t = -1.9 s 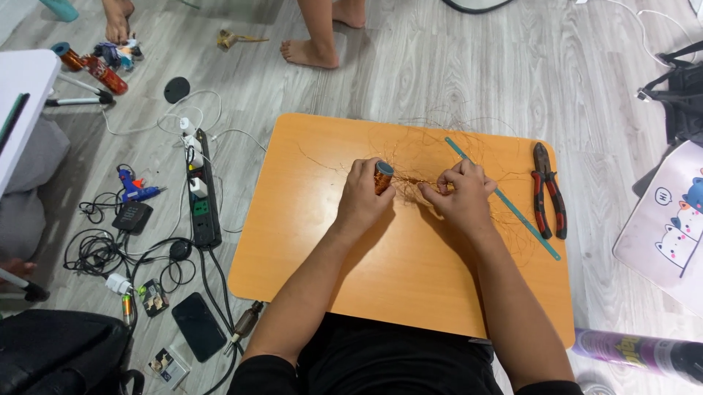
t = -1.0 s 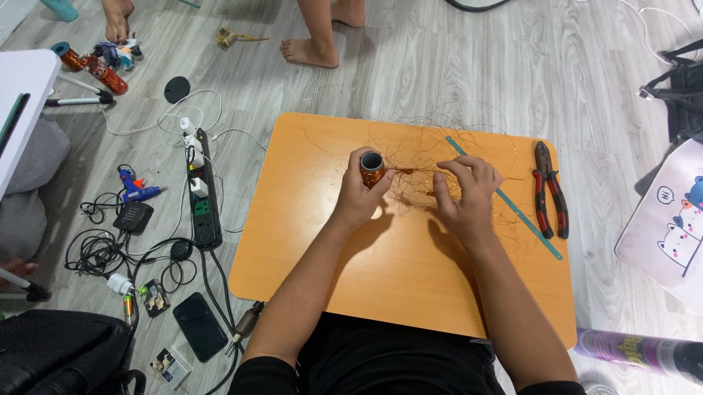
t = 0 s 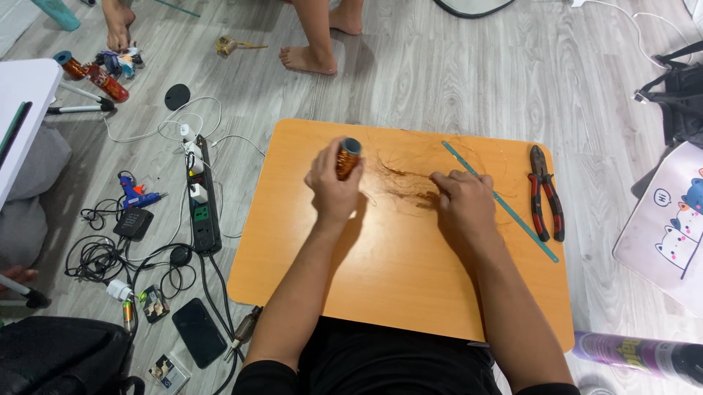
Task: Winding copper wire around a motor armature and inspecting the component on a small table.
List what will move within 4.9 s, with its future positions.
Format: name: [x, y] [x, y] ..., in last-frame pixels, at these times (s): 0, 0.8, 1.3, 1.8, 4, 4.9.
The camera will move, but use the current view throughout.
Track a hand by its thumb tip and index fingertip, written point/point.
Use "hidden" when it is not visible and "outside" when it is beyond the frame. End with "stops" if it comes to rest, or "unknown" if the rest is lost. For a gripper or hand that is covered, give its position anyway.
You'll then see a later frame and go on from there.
small tube wound with copper wire: [347, 159] [329, 154] [356, 154] [351, 144] hidden [433, 135]
tangle of loose copper wire: [415, 187] [416, 182] [416, 182] [408, 163] [516, 116] [453, 132]
left hand: [366, 164]/[342, 139] [352, 153]/[325, 133] [377, 160]/[358, 127] [372, 150]/[346, 117] unknown
right hand: [444, 184]/[432, 186] [459, 182]/[452, 172] [459, 168]/[460, 154] [397, 165]/[404, 159] [527, 123]/[537, 145] [447, 185]/[434, 157]

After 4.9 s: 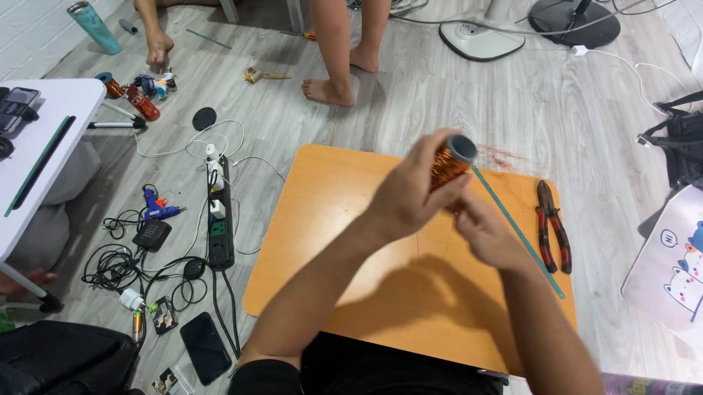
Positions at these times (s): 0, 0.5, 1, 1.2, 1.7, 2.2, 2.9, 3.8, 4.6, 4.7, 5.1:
small tube wound with copper wire: [450, 162] [415, 189] [398, 190] [396, 185] [399, 189] [431, 230] [412, 193] [431, 229] [412, 197] [415, 200] [425, 215]
left hand: [463, 181]/[448, 129] [433, 199]/[417, 170] [406, 185]/[405, 171] [406, 184]/[401, 169] [411, 193]/[396, 174] [436, 243]/[440, 217] [421, 201]/[406, 185] [433, 242]/[438, 219] [420, 203]/[406, 188] [425, 209]/[412, 187] [434, 233]/[431, 191]
right hand: [460, 209]/[448, 184] [433, 223]/[420, 216] [416, 231]/[402, 227] [451, 213]/[423, 231] [437, 226]/[427, 231] [456, 214]/[453, 217] [445, 219]/[442, 219] [456, 217]/[452, 219] [445, 228]/[443, 227] stops

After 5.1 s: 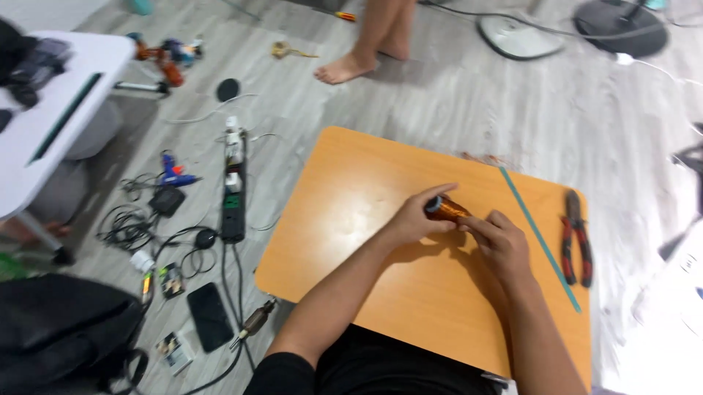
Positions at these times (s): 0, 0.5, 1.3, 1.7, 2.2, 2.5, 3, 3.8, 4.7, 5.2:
small tube wound with copper wire: [448, 211] [457, 226] [446, 194] [444, 196] [449, 208] [456, 216] [454, 223] [412, 188] [426, 199] [427, 201]
left hand: [456, 230]/[458, 186] [455, 244]/[461, 200] [450, 206]/[434, 182] [453, 210]/[438, 186] [456, 226]/[458, 192] [458, 236]/[464, 190] [451, 229]/[457, 180] [422, 181]/[412, 150] [426, 175]/[418, 175] [426, 176]/[420, 178]
right hand: [470, 223]/[466, 222] [474, 217]/[472, 218] [463, 221]/[461, 225] [462, 225]/[457, 225] [470, 217]/[470, 217] [479, 212]/[478, 211] [479, 212]/[474, 211] [459, 222]/[459, 212] [436, 221]/[428, 222] [439, 223]/[437, 222]

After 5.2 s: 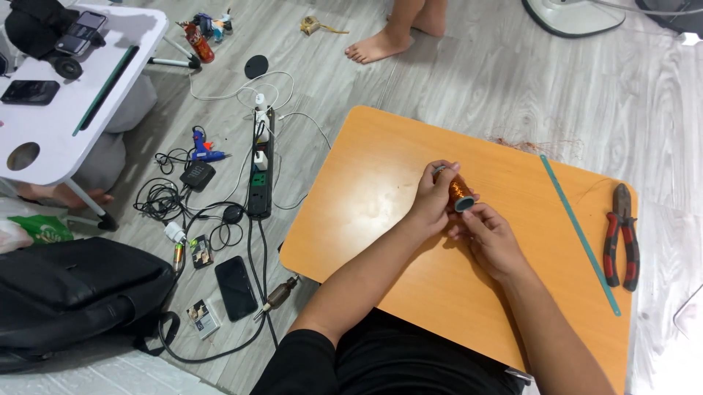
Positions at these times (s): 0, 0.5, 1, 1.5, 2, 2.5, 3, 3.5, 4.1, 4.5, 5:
small tube wound with copper wire: [456, 190] [456, 188] [458, 195] [472, 188] [472, 190] [472, 205] [471, 203] [474, 204] [481, 203] [480, 198] [471, 196]
left hand: [457, 163]/[450, 165] [462, 167]/[450, 164] [454, 165]/[452, 171] [461, 172]/[461, 168] [479, 194]/[467, 173] [484, 194]/[472, 167] [484, 196]/[466, 167] [488, 198]/[483, 180] [488, 192]/[488, 175] [479, 186]/[484, 171] [483, 188]/[481, 171]
right hand: [467, 213]/[465, 212] [459, 215]/[457, 211] [480, 208]/[478, 207] [490, 207]/[485, 203] [472, 219]/[470, 214] [495, 206]/[492, 205] [493, 208]/[490, 206] [487, 210]/[487, 207] [491, 210]/[490, 204] [497, 206]/[497, 199] [481, 210]/[486, 204]

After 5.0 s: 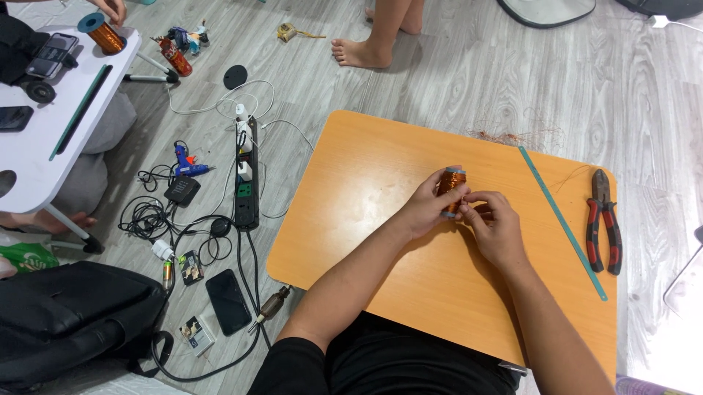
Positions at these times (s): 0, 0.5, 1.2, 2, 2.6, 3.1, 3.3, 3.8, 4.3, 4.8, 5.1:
left hand: [463, 184]/[461, 167] [471, 193]/[471, 174] [442, 169]/[451, 161] [441, 167]/[443, 163] [454, 174]/[448, 168] [459, 180]/[439, 172] [457, 178]/[433, 174] [466, 188]/[443, 172] [470, 206]/[454, 166] [469, 205]/[455, 157] [471, 203]/[458, 157]
right hand: [462, 205]/[467, 199] [465, 203]/[470, 200] [453, 214]/[467, 196] [441, 216]/[448, 204] [447, 211]/[451, 209] [455, 210]/[459, 206] [461, 211]/[465, 207] [470, 205]/[473, 204] [478, 199]/[480, 199] [475, 198]/[482, 185] [472, 201]/[477, 187]

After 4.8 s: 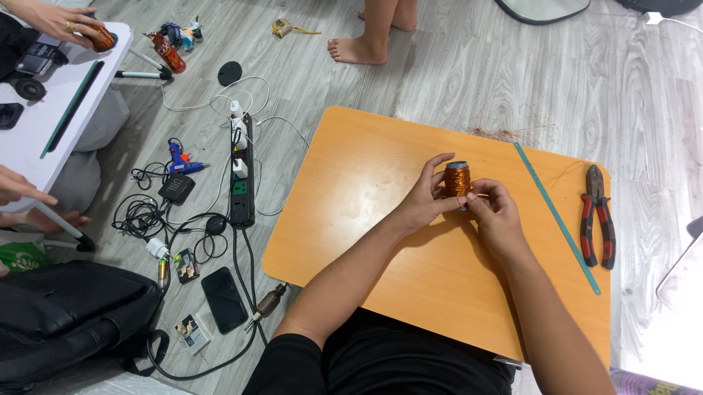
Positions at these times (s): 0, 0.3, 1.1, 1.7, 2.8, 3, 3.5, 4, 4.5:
small tube wound with copper wire: [457, 184] [456, 187] [473, 194] [468, 188] [463, 193] [467, 192] stops
dark corded rotary tool: [268, 302] [268, 302] [268, 302] [268, 302] [416, 173] [425, 176] [428, 178] [435, 179] [443, 184]
left hand: [466, 202]/[451, 154] [467, 200]/[455, 154] [469, 213]/[481, 162] [206, 224]/[200, 221] [428, 188]/[427, 169] [445, 186]/[440, 172] [446, 193]/[443, 172] [448, 196]/[443, 177] [452, 195]/[447, 175]
right hand: [471, 195]/[478, 182] [469, 198]/[473, 184] [460, 205]/[473, 181] [461, 200]/[472, 179] [453, 200]/[466, 179] [456, 200]/[470, 179] [456, 200]/[471, 176] [453, 201]/[478, 170] [449, 201]/[473, 170]

